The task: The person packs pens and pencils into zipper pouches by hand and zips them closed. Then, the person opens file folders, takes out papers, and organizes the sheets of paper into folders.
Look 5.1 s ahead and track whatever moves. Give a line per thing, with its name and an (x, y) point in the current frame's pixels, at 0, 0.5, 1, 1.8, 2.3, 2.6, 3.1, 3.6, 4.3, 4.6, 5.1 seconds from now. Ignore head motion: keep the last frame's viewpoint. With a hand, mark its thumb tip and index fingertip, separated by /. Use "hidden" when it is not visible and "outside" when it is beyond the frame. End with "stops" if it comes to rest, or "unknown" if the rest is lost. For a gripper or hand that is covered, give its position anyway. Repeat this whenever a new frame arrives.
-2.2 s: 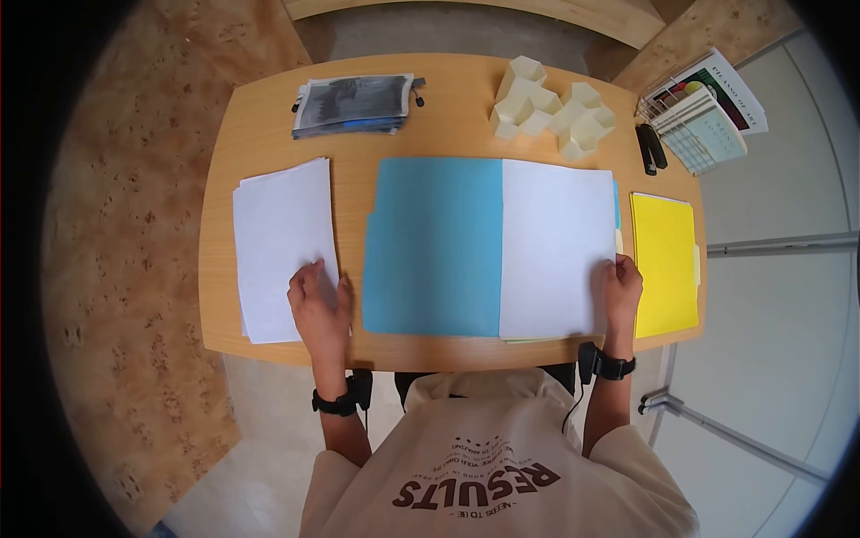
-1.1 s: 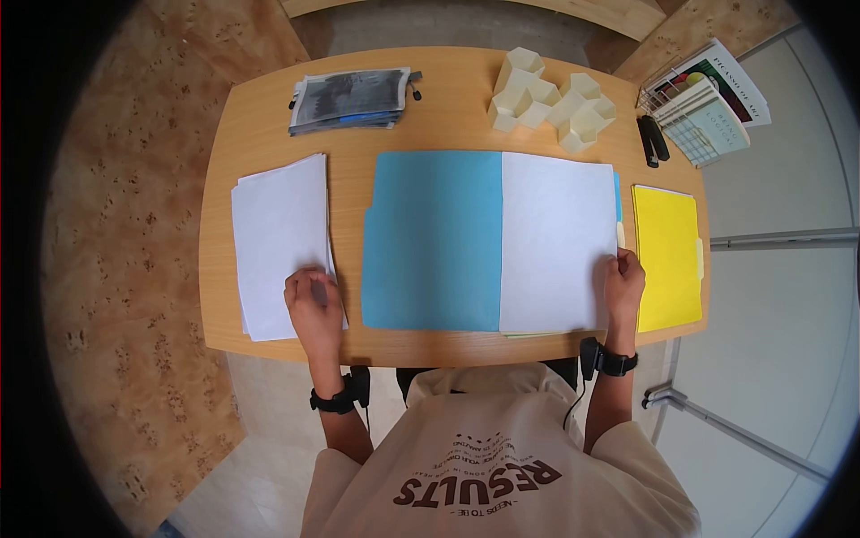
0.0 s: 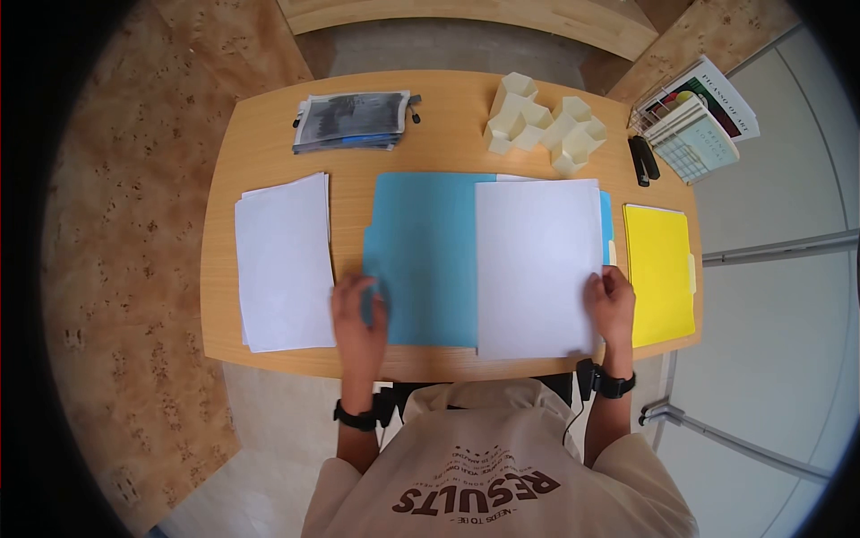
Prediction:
white paper sheet: (539, 268) (554, 262) (551, 261) (551, 262) (556, 258) (556, 258) (556, 258) hidden hidden hidden hidden
white paper sheet: (284, 262) (284, 262) (284, 262) (283, 259) (324, 249) (449, 290) (443, 301) (554, 263) stops
white paper sheet: hidden hidden hidden hidden hidden (285, 264) (285, 264) (285, 264) (285, 264) (284, 262) (352, 248)
left hand: (379, 299)/(371, 280) (337, 292)/(319, 269) (330, 294)/(317, 273) (323, 295)/(315, 278) (372, 291)/(371, 278) (463, 311)/(466, 300) (413, 316)/(402, 290) (350, 295)/(331, 271) (332, 294)/(315, 273) (330, 295)/(314, 275) (396, 288)/(392, 287)
right hand: (592, 277)/(591, 278) (611, 268)/(608, 267) (606, 268)/(604, 268) (612, 278)/(613, 271) (543, 292)/(536, 275) (529, 298)/(520, 287) (506, 308)/(513, 306) (604, 268)/(605, 269) (604, 265)/(605, 266) (614, 268)/(617, 259) (551, 285)/(544, 274)

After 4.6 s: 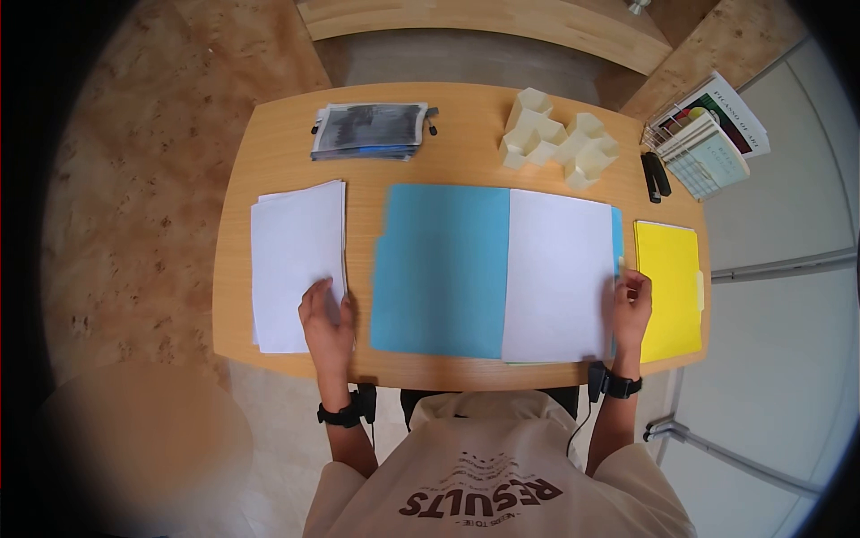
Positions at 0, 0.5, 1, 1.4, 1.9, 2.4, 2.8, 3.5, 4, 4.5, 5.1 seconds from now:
white paper sheet: (298, 266) (367, 257) (524, 274) (546, 275) (568, 276) (565, 278) (597, 263) (597, 263) (597, 263) hidden hidden
white paper sheet: hidden hidden (451, 265) (469, 286) (371, 263) (395, 264) (426, 271) (510, 293) (510, 306) (566, 279) (563, 279)
left hand: (342, 301)/(327, 281) (408, 298)/(404, 297) (455, 306)/(436, 284) (427, 309)/(429, 304) (327, 300)/(327, 322) (345, 297)/(345, 318) (374, 295)/(381, 298) (442, 304)/(441, 291) (447, 315)/(443, 303) (355, 298)/(329, 276) (340, 303)/(327, 285)
right hand: (624, 284)/(626, 276) (561, 300)/(554, 289) (554, 303)/(548, 293) (585, 296)/(578, 295) (610, 292)/(605, 285) (610, 287)/(612, 278) (616, 289)/(624, 275) (556, 322)/(566, 325) (559, 316)/(570, 321) (617, 283)/(623, 281) (613, 279)/(618, 278)

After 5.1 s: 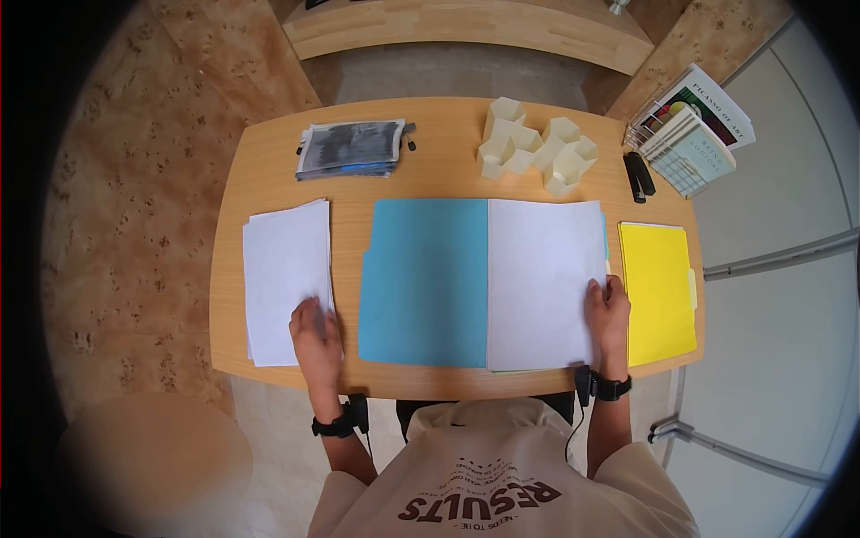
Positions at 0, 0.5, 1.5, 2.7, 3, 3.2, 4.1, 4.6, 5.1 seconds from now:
blue file folder: (480, 282) (480, 282) (466, 282) (474, 278) (530, 282) (544, 286) (547, 286) (553, 283) (546, 282)
white paper sheet: (289, 282) (296, 278) (557, 280) (561, 284) (561, 284) hidden hidden hidden hidden
left hand: (327, 316)/(315, 300) (336, 321)/(337, 316) (368, 306)/(354, 288) (410, 324)/(420, 309) (518, 329)/(514, 299) (516, 336)/(519, 309) (538, 335)/(529, 293) (560, 333)/(553, 278) (552, 317)/(527, 264)
right hand: (595, 283)/(602, 281) (595, 292)/(597, 285) (604, 298)/(605, 297) (608, 298)/(614, 281) (610, 299)/(614, 282) (614, 295)/(612, 284) (601, 306)/(610, 289) stops

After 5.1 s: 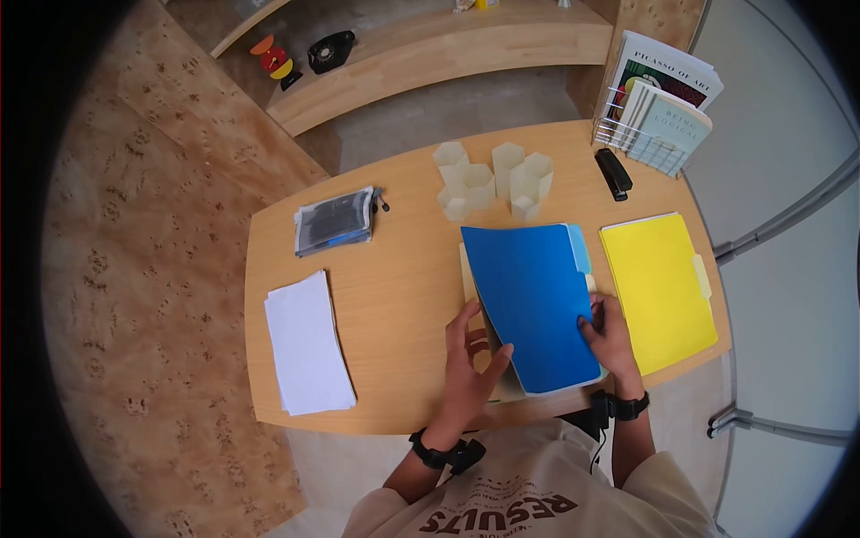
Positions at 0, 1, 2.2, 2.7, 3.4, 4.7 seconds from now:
blue file folder: (535, 307) (615, 293) (654, 292) (654, 292) (654, 292) (645, 282)
manila file folder: (478, 316) (478, 316) (530, 315) (506, 310) (485, 321) (485, 321)
left hand: (510, 348)/(476, 303) (551, 388)/(557, 361) (486, 386)/(470, 349) (456, 389)/(448, 357) (344, 400)/(340, 390) (462, 391)/(468, 383)
right hand: (583, 321)/(590, 303) (678, 316)/(677, 302) (592, 330)/(591, 327) (532, 355)/(518, 336) (516, 341)/(514, 326) (623, 327)/(648, 305)

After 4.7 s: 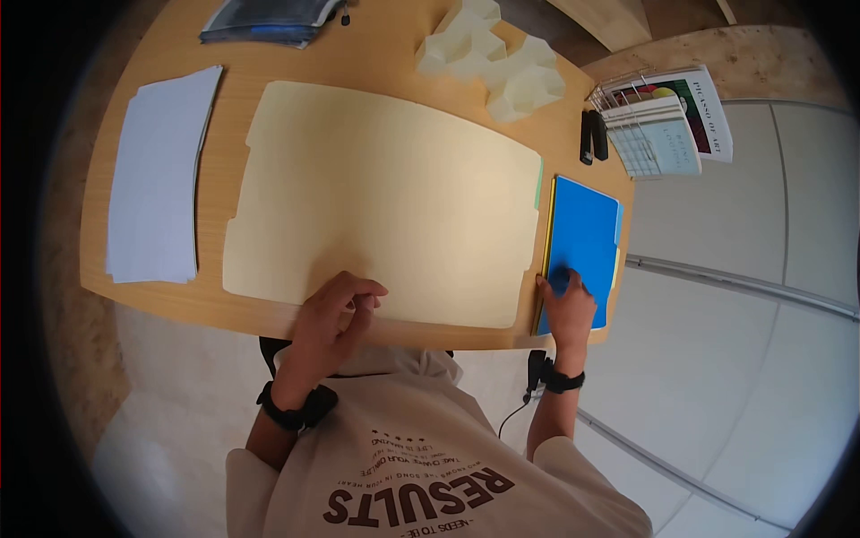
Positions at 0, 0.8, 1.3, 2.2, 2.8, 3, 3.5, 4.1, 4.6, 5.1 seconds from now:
blue file folder: (582, 250) (588, 262) (588, 259) (590, 254) (599, 253) stops
white paper sheet: (159, 178) (159, 178) (159, 178) (159, 178) (159, 178) (159, 178) (162, 167) (398, 222) (467, 222) (465, 222)
left hand: (362, 301)/(376, 292) (591, 297)/(565, 258) (575, 302)/(556, 261) (571, 284)/(559, 251) (207, 187)/(187, 162) (193, 199)/(164, 183) (181, 213)/(173, 199) (431, 278)/(438, 254) (200, 207)/(167, 180) (193, 205)/(175, 185)
right hand: (542, 282)/(572, 273) (619, 248)/(620, 248) (619, 254)/(620, 246) (624, 260)/(619, 259) (490, 282)/(487, 268) (422, 252)/(422, 248) (426, 241)/(422, 240) (451, 237)/(457, 234) (522, 235)/(526, 239) (519, 233)/(521, 235)

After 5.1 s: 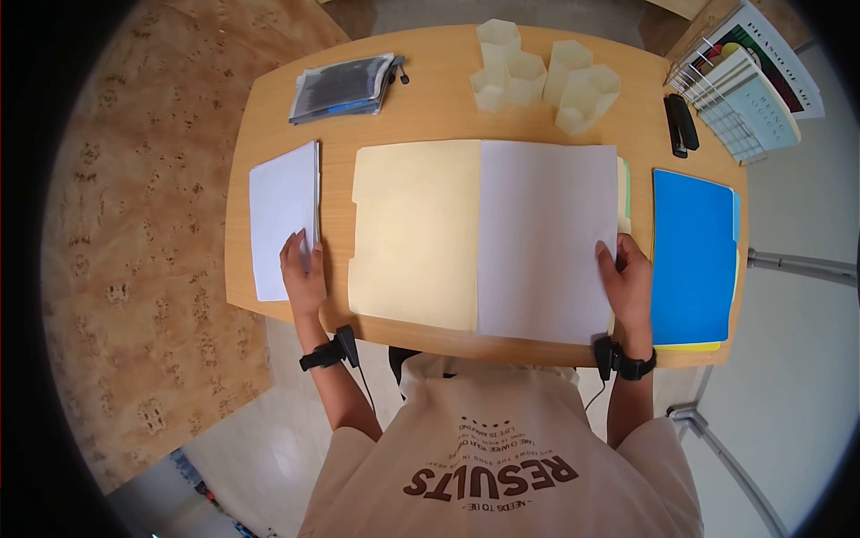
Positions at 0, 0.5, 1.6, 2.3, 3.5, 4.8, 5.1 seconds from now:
white paper sheet: (284, 222) (281, 221) (359, 230) (511, 249) (546, 240) (540, 239) (537, 240)
left hand: (317, 246)/(301, 232) (300, 251)/(295, 243) (378, 269)/(379, 247) (481, 287)/(482, 251) (473, 275)/(468, 235) (477, 280)/(475, 240) (477, 281)/(475, 239)
right hand: (602, 247)/(607, 248) (494, 328)/(486, 287) (486, 322)/(483, 273) (578, 268)/(578, 258) (622, 232)/(624, 235) (615, 242)/(617, 232) (617, 243)/(618, 233)

